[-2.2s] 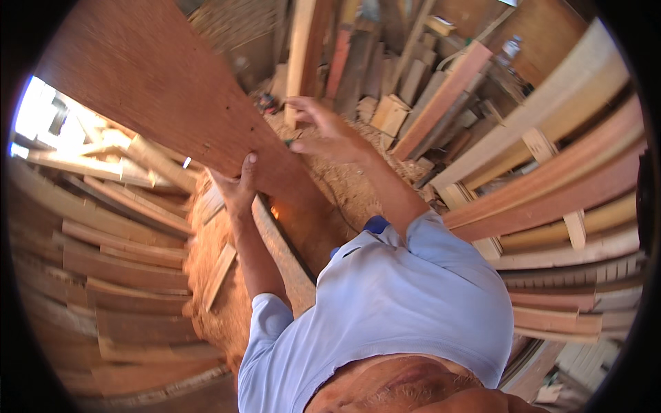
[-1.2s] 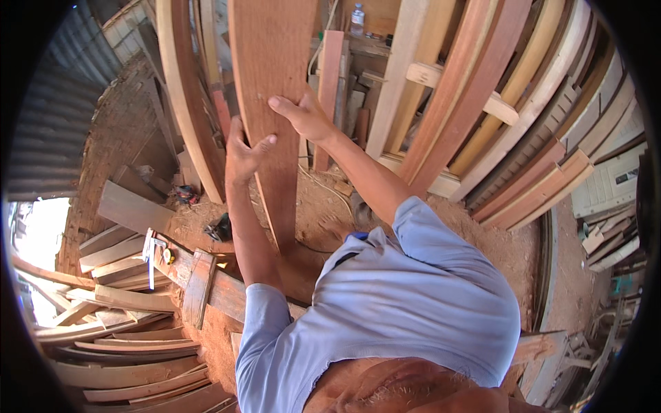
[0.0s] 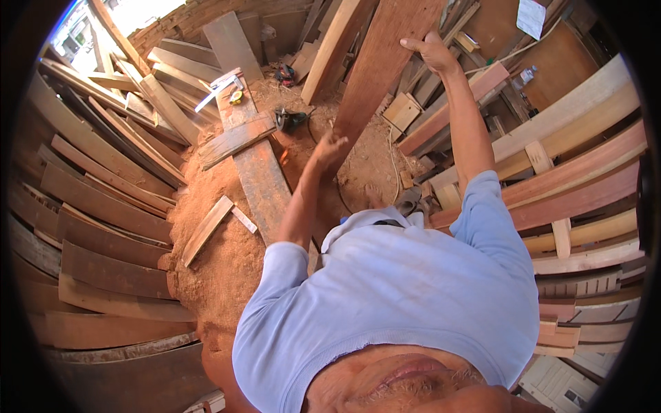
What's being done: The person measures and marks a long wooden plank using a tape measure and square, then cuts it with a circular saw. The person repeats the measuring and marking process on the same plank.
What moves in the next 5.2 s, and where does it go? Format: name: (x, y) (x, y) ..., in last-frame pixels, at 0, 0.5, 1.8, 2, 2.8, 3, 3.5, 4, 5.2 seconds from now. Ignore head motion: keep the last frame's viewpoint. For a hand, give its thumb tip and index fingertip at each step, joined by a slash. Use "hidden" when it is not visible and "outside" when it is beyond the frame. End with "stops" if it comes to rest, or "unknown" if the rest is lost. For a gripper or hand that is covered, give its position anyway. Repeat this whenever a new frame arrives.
long reddish wooden plank: (398, 36) outside (365, 4) (343, 24) (310, 231) (310, 259) (310, 273) (308, 279) (277, 231)
left hand: (345, 137)/(338, 129) (341, 121)/(324, 110) (348, 126)/(330, 113) (348, 156)/(326, 147) (349, 309)/(354, 314) (342, 331)/(351, 332) (335, 337)/(340, 341) (330, 333)/(334, 331) (301, 234)/(270, 232)
right hand: (396, 40)/(404, 10) (415, 11)/outside outside outside (286, 184)/(287, 194) (285, 214)/(289, 221) (285, 230)/(295, 236) (285, 232)/(298, 235) (314, 171)/(320, 174)

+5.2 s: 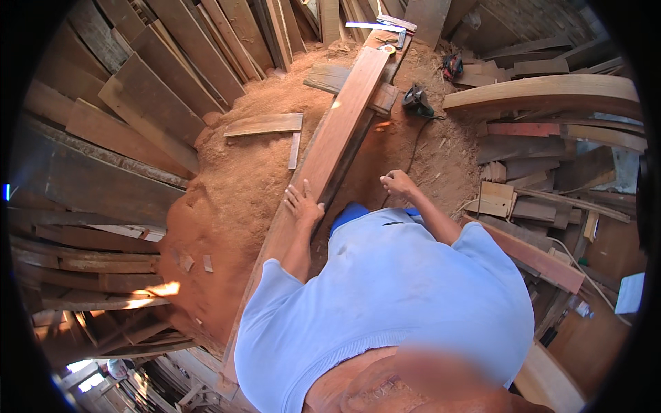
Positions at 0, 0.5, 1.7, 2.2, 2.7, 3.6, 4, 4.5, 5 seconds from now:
long reddish wooden plank: (308, 186) (323, 155) (294, 161) (333, 171) (337, 158) (287, 240) stops
yellow tape measure: (388, 50) (388, 50) (388, 50) (388, 50) (388, 50) (324, 93) (364, 209) (354, 167) (354, 174)
left hand: (322, 204)/(304, 179) (341, 177)/(318, 153) (323, 183)/(329, 178) (315, 196)/(327, 194) (335, 164)/(344, 173) (359, 151)/(364, 151) (362, 215)/(363, 208) (358, 237)/(355, 235) (341, 203)/(342, 200)
right hand: (380, 177)/(383, 182) (392, 126)/(395, 131) (381, 61)/(380, 57) (388, 48)/(394, 47) (390, 44)/(387, 40) (310, 87)/(316, 103) (356, 214)/(356, 216) (355, 161)/(348, 174) (353, 172)/(350, 177)

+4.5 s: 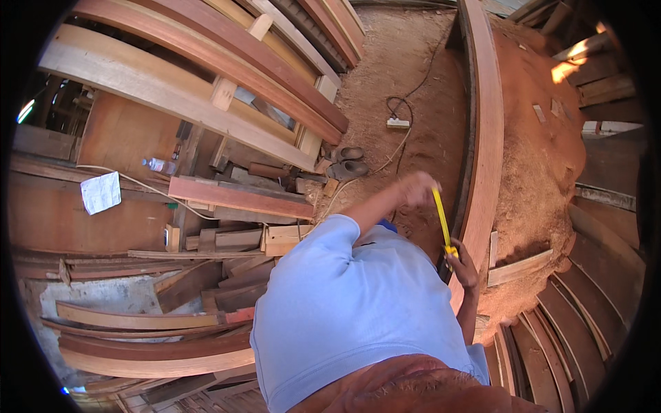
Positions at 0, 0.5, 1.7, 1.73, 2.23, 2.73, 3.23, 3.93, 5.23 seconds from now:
yellow tape measure: (451, 252) (445, 243) (449, 264) (449, 268) (436, 293) (438, 280) (457, 263) (461, 248) (422, 364)
left hand: (429, 185)/(430, 185) (447, 210)/(445, 213) (472, 176)/(471, 179) (472, 167)/(471, 170) (477, 132)/(478, 134) (470, 158)/(470, 158) (470, 172)/(468, 173) (433, 185)/(432, 187) (425, 299)/(444, 310)
right hand: (446, 255)/(448, 241) (445, 244)/(444, 237) (447, 259)/(452, 254) (444, 267)/(449, 262) (425, 296)/(431, 289) (430, 279)/(436, 276) (450, 260)/(457, 257) (455, 245)/(461, 243) (409, 358)/(415, 361)

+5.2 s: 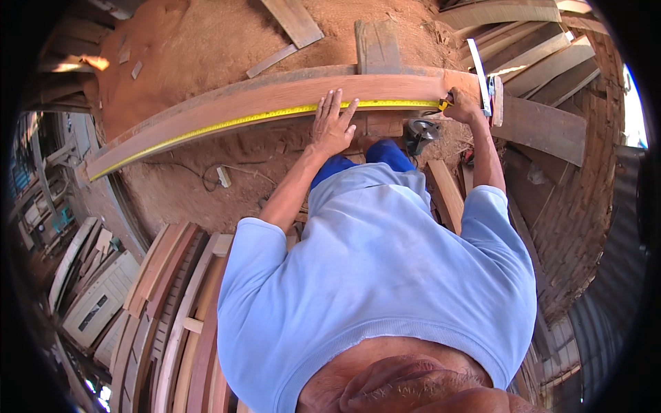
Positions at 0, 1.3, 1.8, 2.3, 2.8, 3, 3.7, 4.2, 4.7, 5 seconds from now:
yellow tape measure: (445, 103) (451, 98) (427, 99) stops
black pen: hidden hidden hidden hidden hidden hidden (453, 113) (425, 117) (431, 115) (437, 111)
left hand: (352, 128)/(357, 100) (284, 112)/(295, 102) (255, 121)/(268, 105) (292, 126)/(273, 119) (361, 125)/(371, 98) (358, 122)/(376, 100) (374, 111)/(396, 103) stops
right hand: (446, 110)/(449, 98) (460, 104)/(450, 95) (440, 110)/(429, 95) (430, 105)/(424, 98) (430, 108)/(421, 99) (430, 96)/(429, 89) (445, 100)/(431, 99) (420, 111)/(418, 106) (420, 112)/(420, 107) (420, 115)/(418, 116)

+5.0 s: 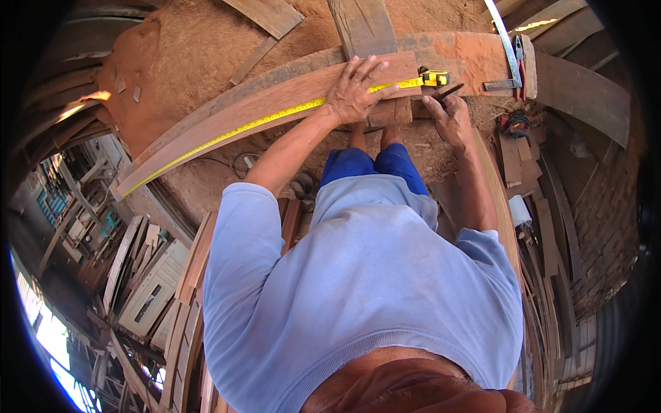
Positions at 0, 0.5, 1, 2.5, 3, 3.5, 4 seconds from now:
black pen: (449, 92) (444, 100) (438, 108) (435, 102) (435, 100) (435, 99) hidden
right hand: (427, 99)/(427, 99) (445, 104)/(437, 86) (422, 98)/(427, 84) (413, 95)/(415, 91) (413, 95)/(415, 91) (413, 94)/(413, 90) (428, 84)/(427, 69)

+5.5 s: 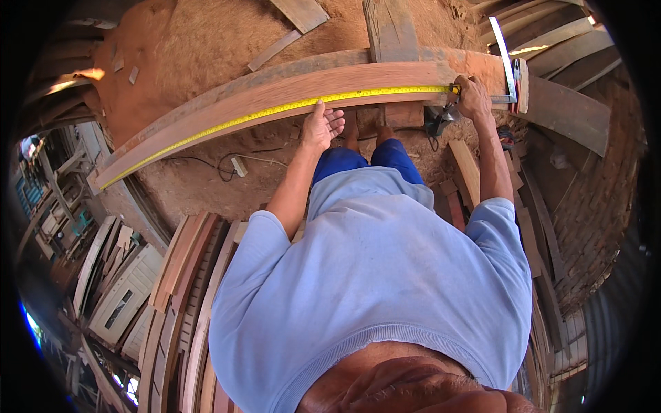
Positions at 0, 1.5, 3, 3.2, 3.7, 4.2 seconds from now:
yellow tape measure: (453, 91) (398, 116) (457, 93) (457, 92) (458, 90) (436, 106)
left hand: (317, 100)/(330, 111) (236, 127)/(244, 125) (256, 116)/(260, 117) (257, 116)/(260, 117) (259, 114)/(262, 116) (236, 123)/(249, 123)
right hand: (452, 94)/(458, 85) (405, 116)/(399, 109) (456, 100)/(452, 85) (457, 99)/(452, 84) (458, 99)/(452, 84) (437, 118)/(428, 104)

